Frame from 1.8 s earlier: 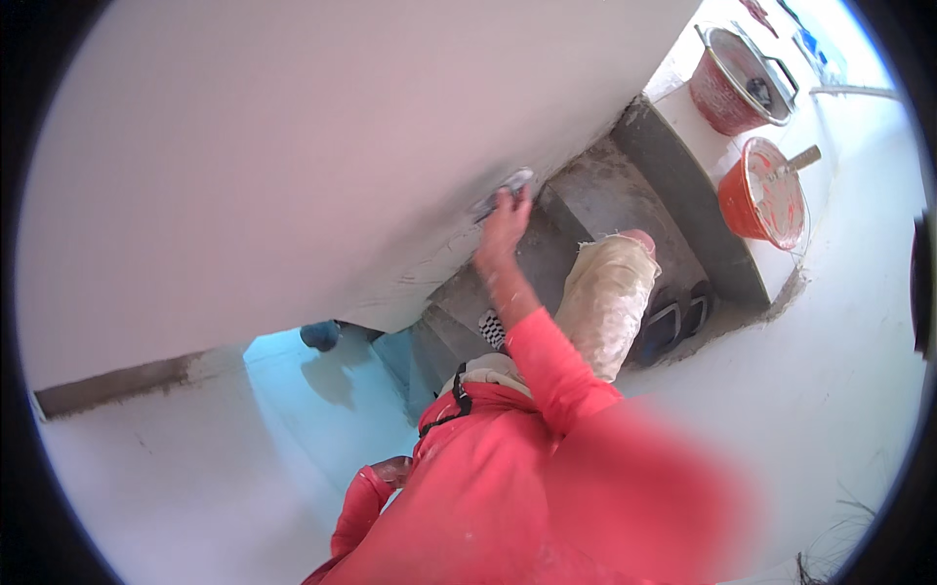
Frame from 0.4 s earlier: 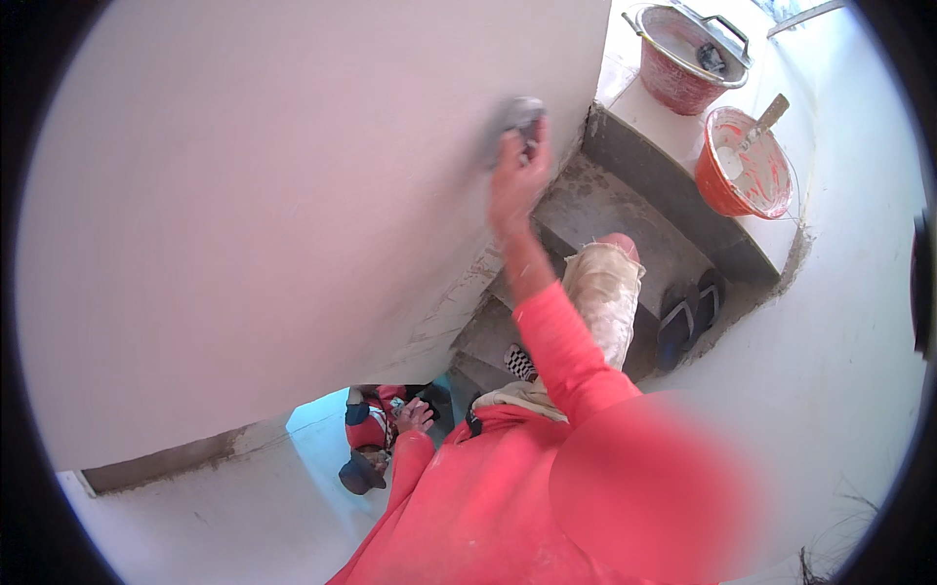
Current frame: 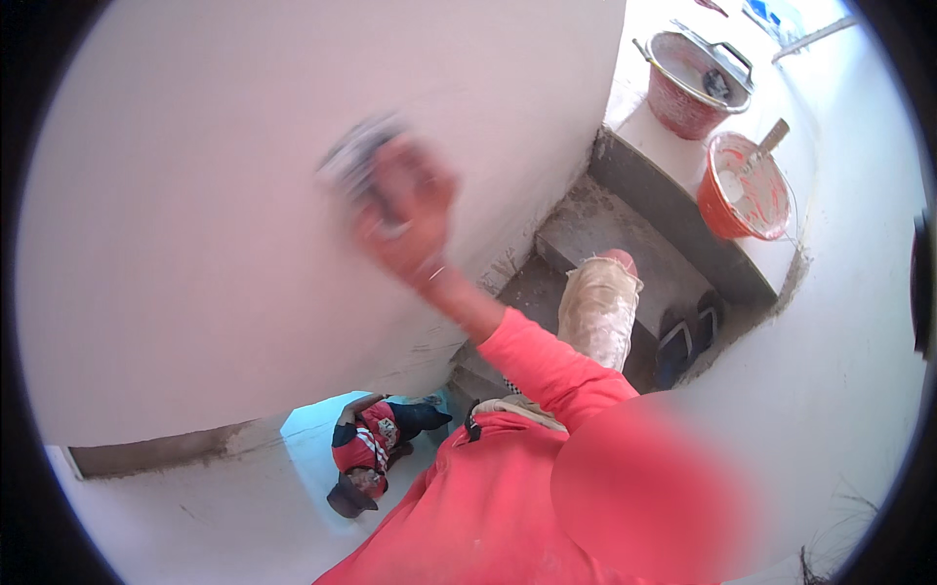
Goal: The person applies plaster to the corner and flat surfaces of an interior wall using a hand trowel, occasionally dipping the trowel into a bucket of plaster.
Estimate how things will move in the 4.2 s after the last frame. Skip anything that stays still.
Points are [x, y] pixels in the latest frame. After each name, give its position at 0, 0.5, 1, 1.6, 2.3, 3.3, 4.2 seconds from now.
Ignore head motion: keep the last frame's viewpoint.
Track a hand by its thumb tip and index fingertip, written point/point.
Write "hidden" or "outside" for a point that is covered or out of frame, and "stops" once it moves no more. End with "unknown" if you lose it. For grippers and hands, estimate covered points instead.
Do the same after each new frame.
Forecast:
small gray hand trowel: [366, 161] [524, 134] [439, 205] [566, 61] [700, 208] [795, 156] hidden
orange plaster bucket with scraper: [742, 187] [742, 187] [742, 187] [742, 187] [742, 187] [758, 178] [849, 67]
left hand: [448, 453]/[445, 445] [450, 419]/[443, 412] [465, 412]/[460, 408] [490, 420]/[481, 418] [526, 402]/[516, 401] [581, 361]/[562, 365] [662, 232]/[632, 243]
right hand: [389, 199]/[405, 147] [523, 131]/[544, 120] [433, 241]/[450, 195] [567, 58]/[588, 56] [692, 203]/[688, 190] [804, 156]/[802, 162] unknown

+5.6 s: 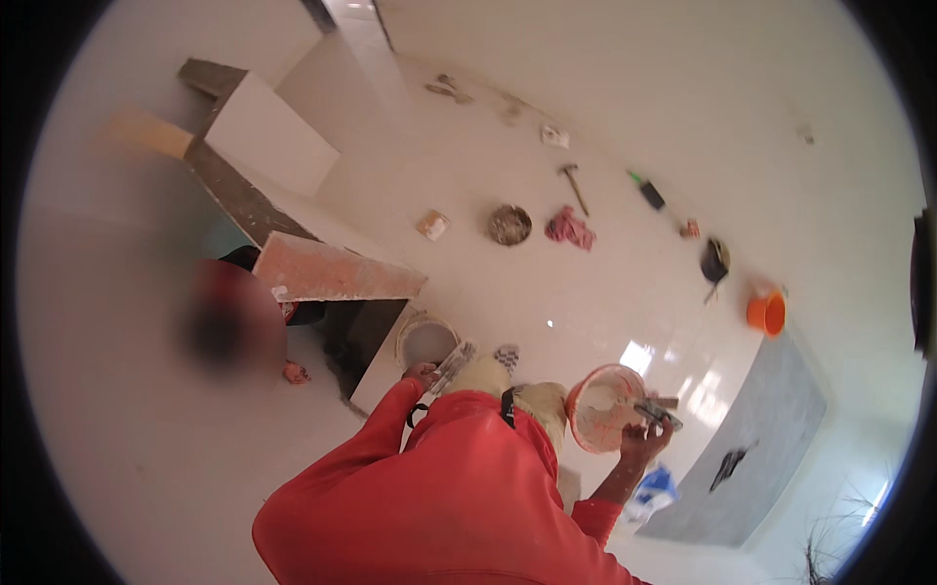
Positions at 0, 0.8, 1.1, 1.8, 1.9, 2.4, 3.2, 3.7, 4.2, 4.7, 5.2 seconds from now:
small gray hand trowel: [657, 414] [627, 136] [560, 52] [395, 30] [377, 41] [313, 74] [278, 92] [272, 103] [306, 108] [318, 106] [315, 110]
orange plaster bucket with scraper: [606, 408] [601, 171] [540, 108] [413, 53] [393, 53] [331, 107] [330, 154] [346, 138] [370, 148] [412, 165] [420, 196]
left hand: [439, 373]/[433, 367] [479, 319]/[473, 326] [447, 264]/[442, 272] [402, 146]/[390, 156] [397, 103]/[380, 110] [377, 80]/[358, 96] [336, 115]/[339, 132] [344, 111]/[356, 117] [362, 131]/[378, 124] [402, 169]/[416, 169] [422, 198]/[433, 196]
right hand: [668, 420]/[655, 420] [637, 131]/[634, 139] [567, 46]/[568, 54] [398, 23]/[401, 25] [377, 34]/[378, 35] [314, 69]/[311, 73] [273, 84]/[277, 89] [266, 100]/[267, 110] [301, 107]/[297, 118] [316, 108]/[309, 118] [314, 110]/[308, 119]

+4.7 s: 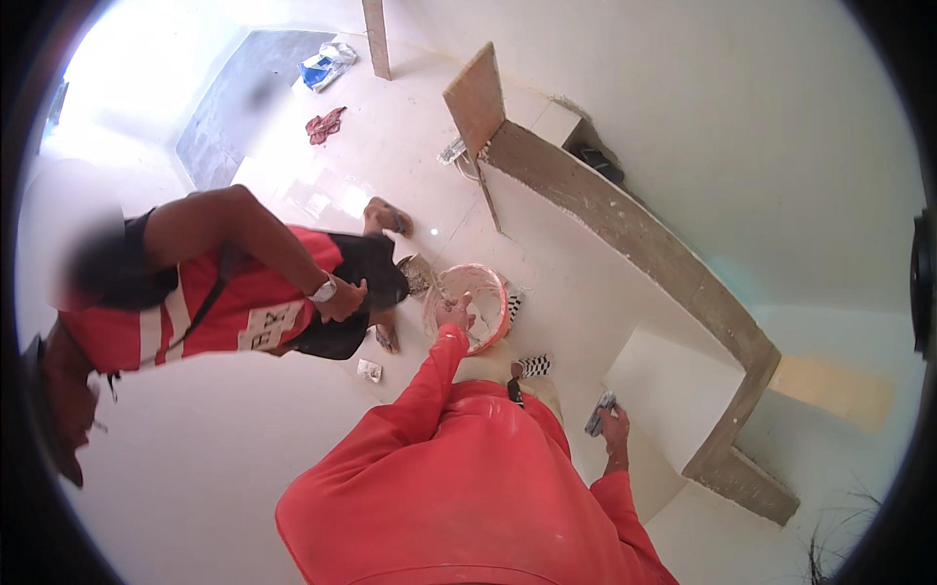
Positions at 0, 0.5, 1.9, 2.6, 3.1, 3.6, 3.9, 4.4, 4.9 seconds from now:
small gray hand trowel: [600, 415] [597, 405] [579, 429] [514, 470] [506, 413] [513, 441] [507, 438] [480, 460] [609, 444]
orange plaster bucket with scraper: [468, 307] [467, 278] [430, 239] [437, 233] stops
left hand: [468, 293]/[458, 297] [455, 267]/[449, 273] [430, 235]/[424, 249] [450, 264]/[443, 259] [439, 344]/[426, 338] [437, 367]/[419, 349] [450, 401]/[442, 380] [424, 432]/[424, 422] [492, 391]/[495, 388]
right hand: [599, 411]/[614, 404] [594, 402]/[610, 397] [571, 420]/[593, 420] [526, 451]/[545, 448] [503, 410]/[528, 418] [516, 443]/[526, 446] [509, 442]/[514, 445] [484, 463]/[486, 466] [596, 443]/[615, 457]

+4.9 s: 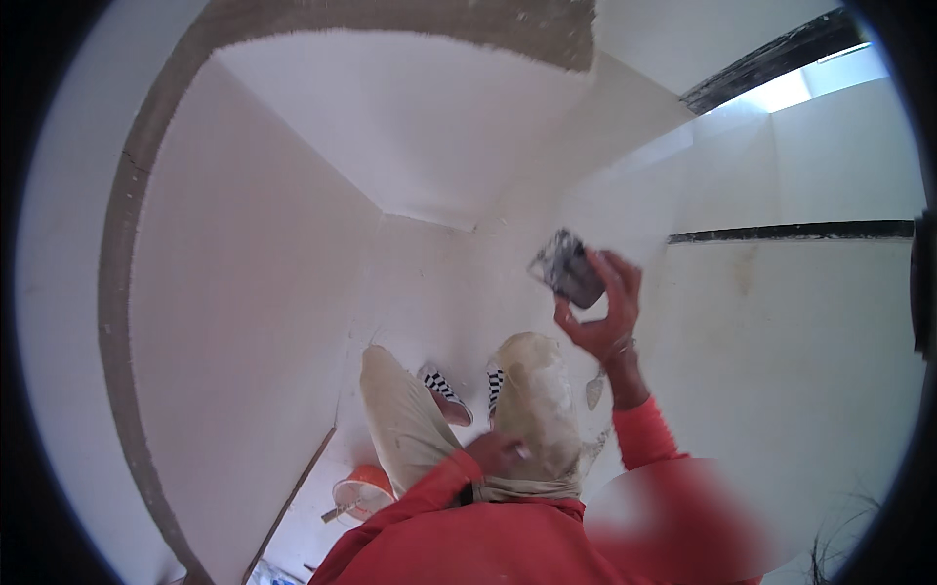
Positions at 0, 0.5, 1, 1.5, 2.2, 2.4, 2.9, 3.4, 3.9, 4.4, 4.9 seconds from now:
small gray hand trowel: [567, 269] [513, 162] [520, 238] [491, 293] [499, 293] [663, 282] [543, 301] [528, 244] [530, 239] [480, 270] [475, 263]
left hand: [521, 455]/[518, 445] [389, 342]/[380, 330] [383, 349]/[374, 340] [370, 350]/[363, 345] [374, 342]/[370, 339] [373, 344]/[370, 339] [374, 355]/[367, 348] [378, 373]/[367, 365] [384, 391]/[375, 383] [384, 420]/[371, 414] [379, 423]/[367, 413]
right hand: [570, 297]/[594, 252] [527, 184]/[518, 146] [547, 263]/[531, 259] [516, 287]/[487, 284] [531, 287]/[510, 286] [644, 275]/[692, 317] [538, 319]/[559, 298] [512, 267]/[539, 241] [520, 270]/[552, 242] [483, 265]/[484, 259] [467, 277]/[479, 261]

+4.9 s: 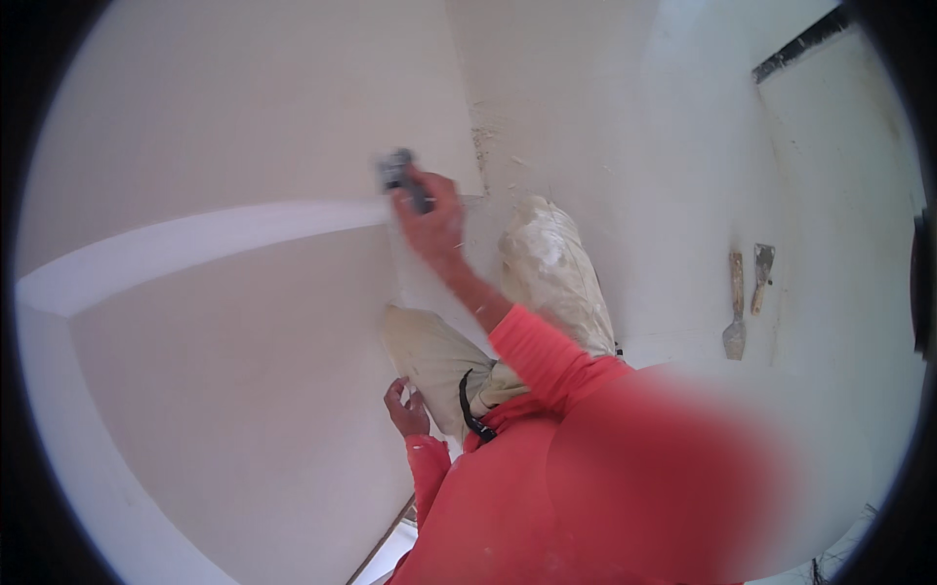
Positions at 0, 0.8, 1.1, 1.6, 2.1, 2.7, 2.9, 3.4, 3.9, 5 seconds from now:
small gray hand trowel: [403, 178] [485, 185] [461, 189] [449, 188] [453, 209] [455, 205] [391, 218] [378, 212] [414, 242] [324, 117]
left hand: [417, 393]/[402, 384] [418, 407]/[401, 399] [416, 405]/[398, 396] [404, 375]/[387, 364] [414, 399]/[396, 386] [415, 395]/[398, 385] [414, 395]/[396, 386] [424, 384]/[405, 373] [427, 371]/[405, 363] [432, 380]/[413, 378]
right hand: [397, 199]/[411, 174] [489, 180]/[483, 185] [468, 186]/[461, 185] [457, 191]/[455, 171] [450, 215]/[479, 207] [453, 210]/[470, 201] [382, 236]/[411, 210] [367, 225]/[402, 208] [426, 262]/[418, 215] [333, 147]/[317, 68]

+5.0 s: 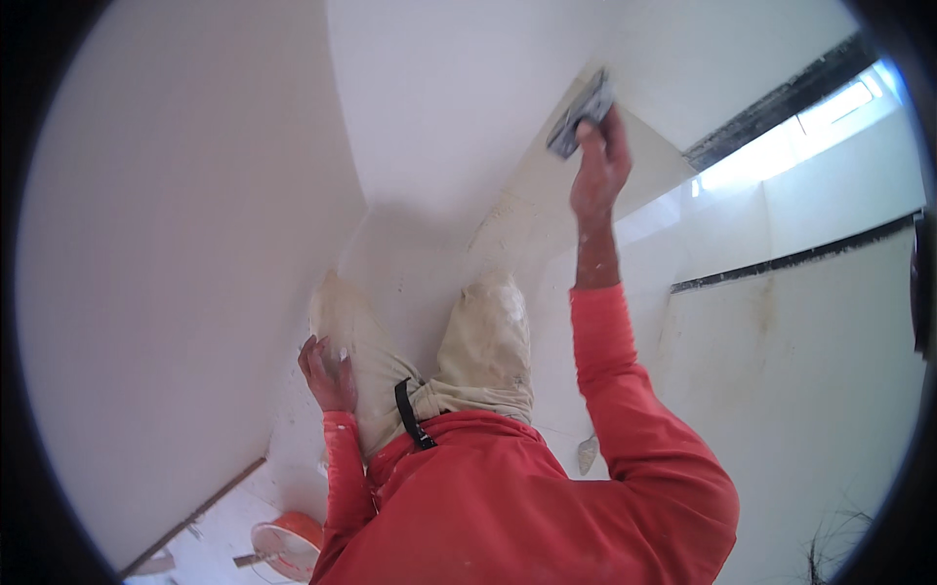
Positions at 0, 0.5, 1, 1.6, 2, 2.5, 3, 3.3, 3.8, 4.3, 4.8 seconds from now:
small gray hand trowel: [581, 114] [573, 164] [699, 43] outside [487, 73] [481, 135] outside [476, 210] [491, 111] [455, 257] [455, 270]
right hand: [579, 128]/[599, 99] [568, 160]/[587, 137] [684, 45]/[720, 17] [565, 8]/outside [523, 105]/[512, 43] [513, 152]/[484, 105] [414, 5]/outside [492, 212]/[471, 190] [510, 139]/[493, 97] [472, 266]/[451, 236] [460, 285]/[449, 251]

